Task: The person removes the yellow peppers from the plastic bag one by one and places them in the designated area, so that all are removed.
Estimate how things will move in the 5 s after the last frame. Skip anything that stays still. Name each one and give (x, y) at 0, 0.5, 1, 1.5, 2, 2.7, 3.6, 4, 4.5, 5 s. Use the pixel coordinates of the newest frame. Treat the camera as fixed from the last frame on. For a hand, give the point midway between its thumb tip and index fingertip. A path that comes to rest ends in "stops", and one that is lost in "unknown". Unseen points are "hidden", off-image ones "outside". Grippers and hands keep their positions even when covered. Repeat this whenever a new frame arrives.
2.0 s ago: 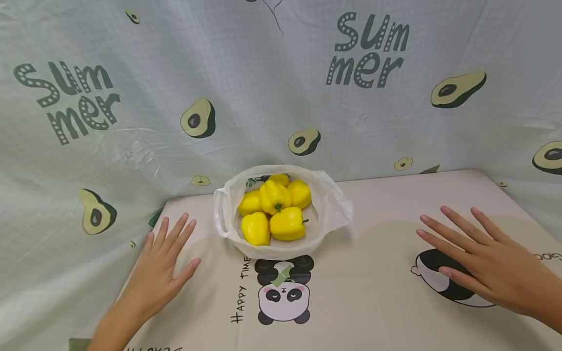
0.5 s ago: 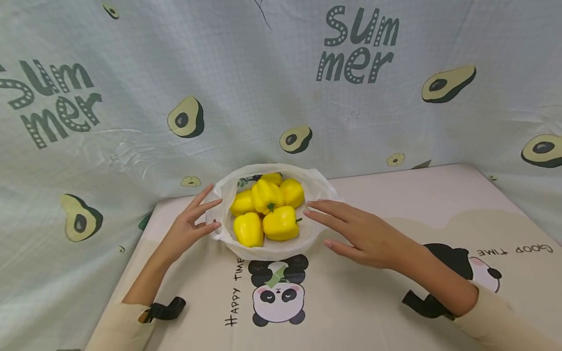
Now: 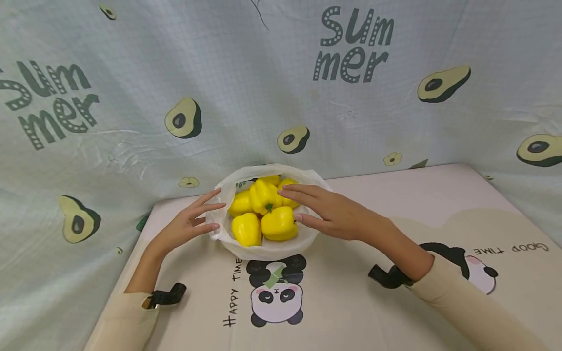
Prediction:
yellow bell pepper: (265, 196) (265, 196) (266, 197) (267, 196) (267, 196) (266, 197) (270, 191) (272, 191) (287, 196) (302, 196)
right hand: (283, 206) (259, 194) (255, 192) (257, 189) (256, 191) (258, 192) (262, 187) (264, 189) (279, 193) (294, 193)

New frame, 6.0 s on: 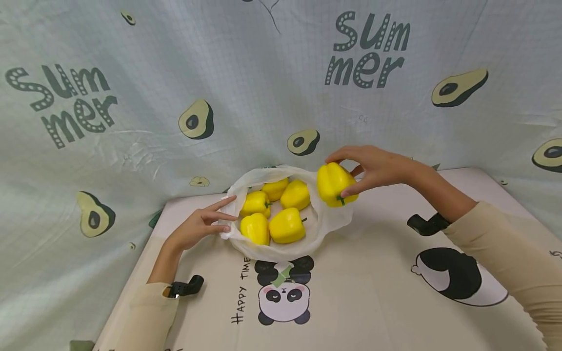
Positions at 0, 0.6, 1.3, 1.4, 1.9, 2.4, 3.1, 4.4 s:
yellow bell pepper: (336, 184) (346, 195) (360, 183) (360, 182) (362, 184) (364, 190) (364, 189) (367, 187)
right hand: (329, 180) (345, 173) (353, 171) (354, 171) (356, 173) (359, 178) stops

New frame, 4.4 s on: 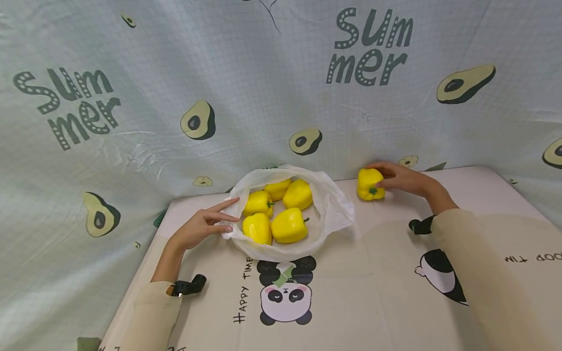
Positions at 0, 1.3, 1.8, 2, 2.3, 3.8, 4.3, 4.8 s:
right hand: (367, 177) (368, 174) (356, 177) (346, 182) (327, 192) (279, 217) (275, 216) (281, 226)

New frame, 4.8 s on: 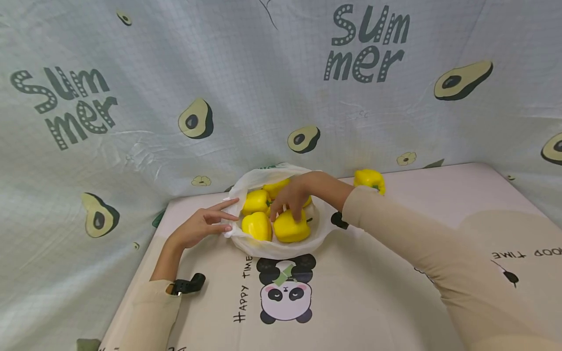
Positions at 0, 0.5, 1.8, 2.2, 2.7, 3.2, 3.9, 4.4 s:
yellow bell pepper: (292, 225) (293, 222) (293, 224) (290, 222) (290, 204) (310, 201) (334, 198) (362, 198)
right hand: (281, 223) (280, 222) (283, 225) (281, 223) (281, 208) (299, 203) (323, 198) (350, 198)

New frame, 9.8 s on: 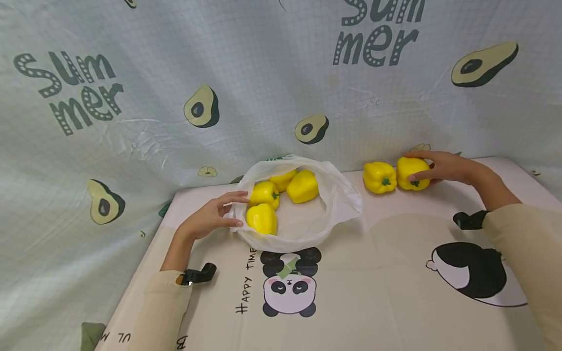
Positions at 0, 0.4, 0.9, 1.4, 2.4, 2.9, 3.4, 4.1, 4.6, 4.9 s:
right hand: (403, 169) (401, 169) (396, 169) (401, 161) (365, 176) (327, 194) (283, 206) (262, 222) (256, 222) (268, 224)

